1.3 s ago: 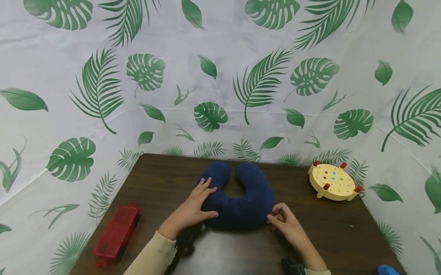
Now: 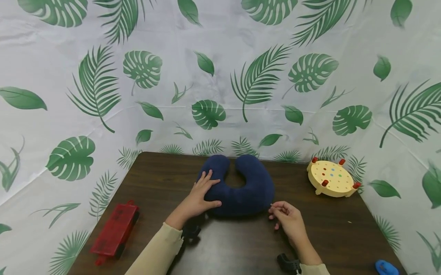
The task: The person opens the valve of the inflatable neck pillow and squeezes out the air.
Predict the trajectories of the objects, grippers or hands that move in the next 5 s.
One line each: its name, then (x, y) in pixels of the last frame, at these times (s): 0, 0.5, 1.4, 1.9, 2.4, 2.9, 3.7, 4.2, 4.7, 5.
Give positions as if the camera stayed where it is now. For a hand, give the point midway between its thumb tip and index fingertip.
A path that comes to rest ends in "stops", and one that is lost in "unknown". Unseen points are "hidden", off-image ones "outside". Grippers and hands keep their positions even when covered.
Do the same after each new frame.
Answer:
left hand: (222, 191) (223, 189) (225, 186) (222, 187) (222, 186) (223, 188) (226, 190) (230, 199) stops
right hand: (273, 206) (269, 207) (249, 208) (233, 209) (218, 209) (208, 205) (241, 192) (248, 201) (247, 198) (246, 195)

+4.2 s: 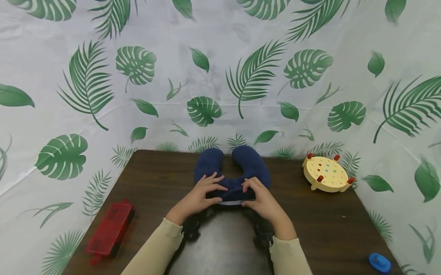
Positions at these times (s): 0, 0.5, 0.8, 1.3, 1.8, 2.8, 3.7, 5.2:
right hand: (244, 198) (243, 195) (242, 192) (242, 190) (239, 189) (239, 194) (241, 196) (237, 196)

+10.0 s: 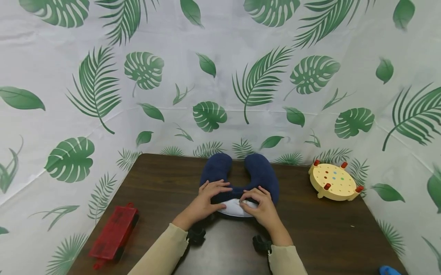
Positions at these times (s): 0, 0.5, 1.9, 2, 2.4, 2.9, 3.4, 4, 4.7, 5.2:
left hand: (231, 198) (226, 191) (222, 189) (222, 189) (222, 186) (221, 189) (222, 191) unknown

